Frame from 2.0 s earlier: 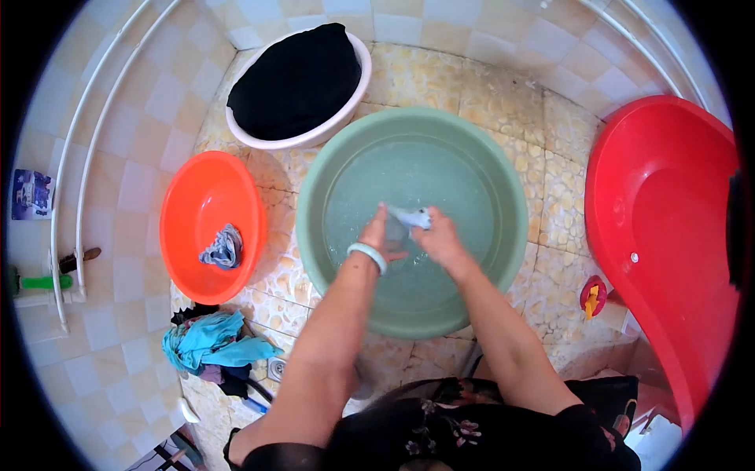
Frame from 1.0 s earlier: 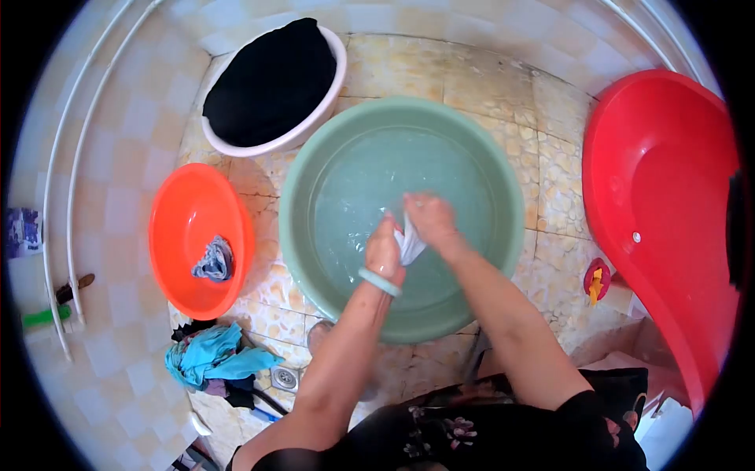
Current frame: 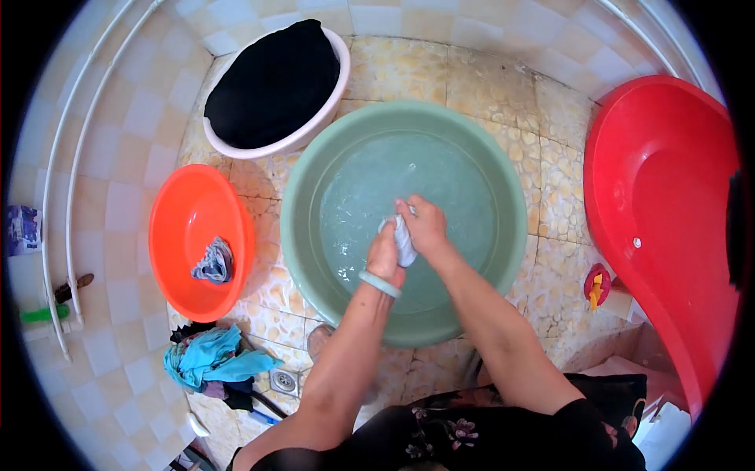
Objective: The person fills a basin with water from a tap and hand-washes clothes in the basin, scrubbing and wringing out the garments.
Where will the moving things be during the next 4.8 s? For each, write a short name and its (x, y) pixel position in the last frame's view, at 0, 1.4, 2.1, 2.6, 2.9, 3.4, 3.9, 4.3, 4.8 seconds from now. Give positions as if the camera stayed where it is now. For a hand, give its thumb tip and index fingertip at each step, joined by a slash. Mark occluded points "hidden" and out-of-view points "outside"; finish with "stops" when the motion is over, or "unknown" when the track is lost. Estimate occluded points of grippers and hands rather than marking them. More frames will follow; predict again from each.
small pale blue-white garment: (403, 240) (375, 251) (403, 214) (389, 219) (388, 221) (400, 219) (421, 222) (423, 226) (358, 204)
left hand: (388, 218)/(403, 215) (372, 217)/(385, 213) (366, 219)/(369, 213) (360, 215)/(370, 218) (366, 213)/(381, 202) (379, 214)/(394, 205) (426, 250)/(431, 236) (403, 233)/(395, 222) (356, 232)/(364, 217)
right hand: (403, 205)/(411, 216) (367, 220)/(377, 221) (432, 181)/(432, 183) (395, 211)/(396, 202) (366, 263)/(357, 248) (409, 192)/(397, 190) (389, 186)/(391, 195) (413, 171)/(408, 196) (368, 186)/(364, 190)

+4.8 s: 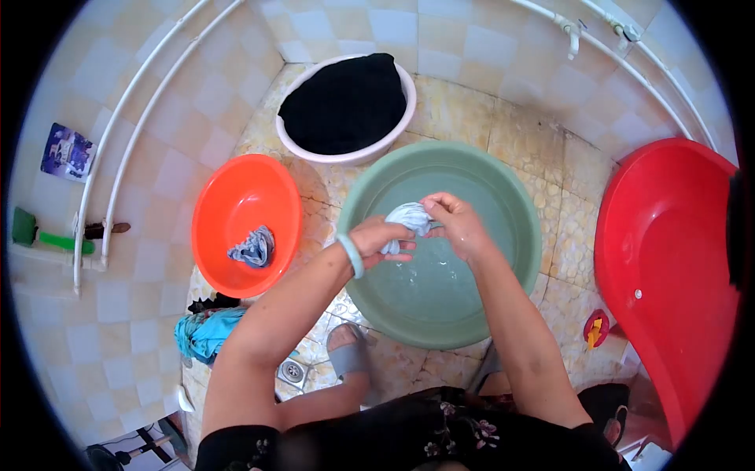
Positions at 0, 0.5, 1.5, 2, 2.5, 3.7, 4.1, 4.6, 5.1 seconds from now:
small pale blue-white garment: (407, 219) (386, 226) (424, 251) (439, 261) (260, 248) (269, 248) stops
dark teal underwear: hidden hidden hidden hidden hidden (182, 370) (162, 333) (417, 228) (438, 230)
purple underwear: (220, 364) (220, 364) (220, 364) (220, 364) (220, 364) (200, 385) (175, 373) (382, 267) (412, 222)
left hand: (412, 235)/(417, 226) (403, 245)/(404, 237) (421, 278)/(419, 256) (406, 288)/(406, 259) (250, 278)/(217, 265) (182, 380)/(179, 382) (162, 359)/(153, 347) (387, 249)/(380, 231) (409, 265)/(416, 248)
right hand: (428, 202)/(423, 204) (395, 251)/(393, 246) (424, 273)/(423, 262) (405, 293)/(405, 268) (417, 278)/(414, 268) (432, 286)/(428, 279) (391, 288)/(386, 279) (465, 232)/(464, 234) (460, 266)/(453, 252)

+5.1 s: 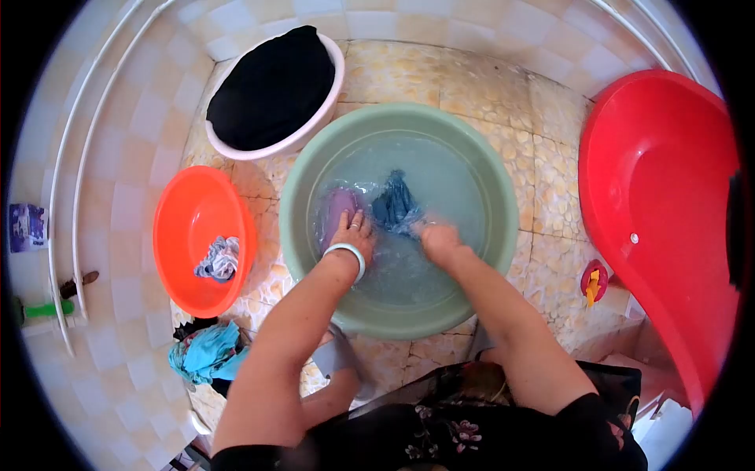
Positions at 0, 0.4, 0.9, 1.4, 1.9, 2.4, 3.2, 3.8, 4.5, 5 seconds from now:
dark teal underwear: (395, 205) (401, 219) (391, 226) (400, 225) (391, 220) (405, 221) (407, 207) (409, 218) (406, 209) (396, 182)
left hand: (367, 251)/(373, 230) (381, 199)/(395, 214) (380, 206)/(395, 205) (385, 198)/(399, 203) (372, 219)/(369, 212) (384, 258)/(378, 255) (383, 288)/(384, 270) (368, 234)/(355, 237) (331, 239)/(331, 205) (286, 194)/(296, 177)
right hand: (426, 240)/(416, 226) (403, 218)/(405, 207) (398, 190)/(404, 195) (415, 191)/(420, 192) (417, 198)/(420, 187) (426, 163)/(417, 168) (443, 211)/(457, 185) (444, 211)/(457, 213) (456, 169)/(456, 170) (508, 134)/(497, 136)

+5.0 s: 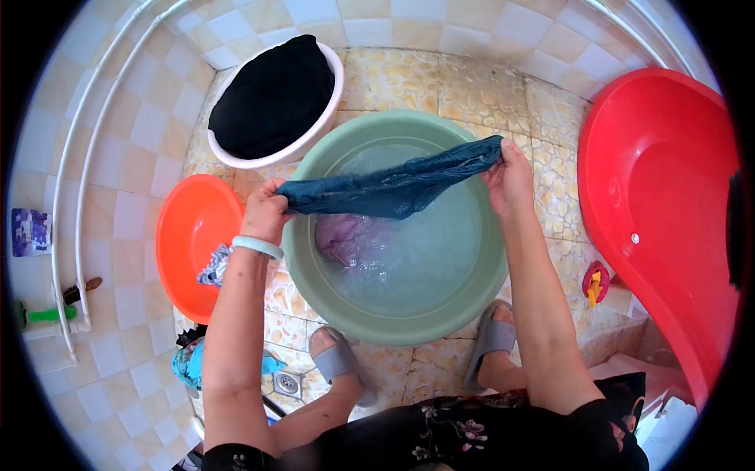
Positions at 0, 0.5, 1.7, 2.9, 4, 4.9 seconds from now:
dark teal underwear: (395, 188) (402, 218) (397, 181) (415, 226) (391, 229) (403, 222)
left hand: (288, 202)/(297, 185) (352, 248)/(350, 219) (287, 224)/(312, 202) (427, 215)/(437, 215) (375, 205)/(399, 213) (382, 204)/(412, 207)
right hand: (505, 138)/(494, 141) (454, 190)/(457, 169) (524, 138)/(504, 135) (427, 210)/(419, 209) (375, 264)/(378, 251) (410, 229)/(404, 216)

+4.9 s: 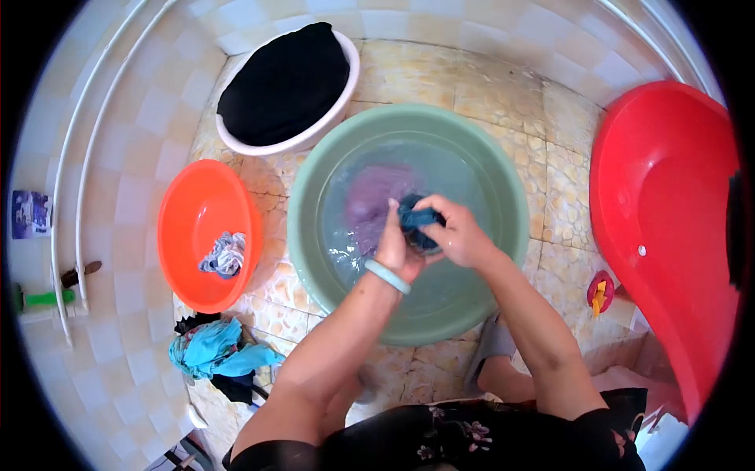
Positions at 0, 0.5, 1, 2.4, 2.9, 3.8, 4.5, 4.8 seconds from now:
dark teal underwear: (418, 220) (432, 227) (410, 233) (431, 222) (436, 233) (221, 228) stops
purple underwear: (375, 203) (375, 203) (375, 203) (375, 203) (375, 203) (395, 210) (389, 222) (369, 226)
left hand: (395, 200)/(425, 204) (405, 197)/(432, 203) (380, 197)/(419, 207) (450, 248)/(446, 228) (427, 248)/(416, 223) (257, 238)/(248, 208) (353, 205)/(393, 215) (359, 201)/(390, 203)
right hand: (423, 227)/(417, 214) (438, 200)/(427, 200) (389, 244)/(402, 237) (417, 184)/(409, 188) (435, 193)/(427, 198) (418, 216)/(422, 193) (393, 226)/(390, 214) (343, 268)/(350, 247)

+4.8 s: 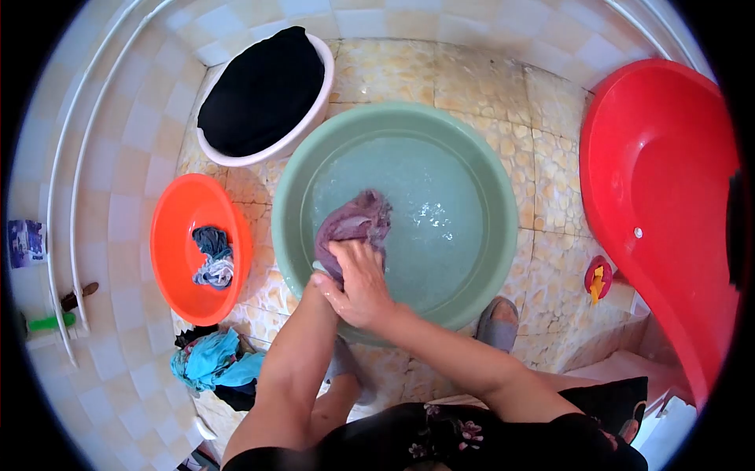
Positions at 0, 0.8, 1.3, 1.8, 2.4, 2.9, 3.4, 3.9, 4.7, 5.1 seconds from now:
purple underwear: (352, 230) (384, 221) (350, 234) (380, 233) (381, 219) (349, 229) (390, 240) (372, 232) (390, 261) (390, 248)
left hand: (340, 205)/(372, 205) (380, 240)/(356, 215) (323, 203)/(361, 202) (355, 213)/(375, 207) (386, 233)/(369, 225) (326, 206)/(351, 197) (364, 219)/(388, 211) (338, 216)/(389, 222) (388, 229)/(392, 242) (377, 237)/(363, 205)
right hand: (325, 275)/(331, 253) (414, 229)/(417, 198) (339, 276)/(326, 251) (382, 203)/(392, 205) (411, 224)/(416, 208) (343, 273)/(336, 254) (407, 209)/(387, 208) (371, 223)/(378, 207) (397, 223)/(381, 230) (395, 215)/(391, 212)

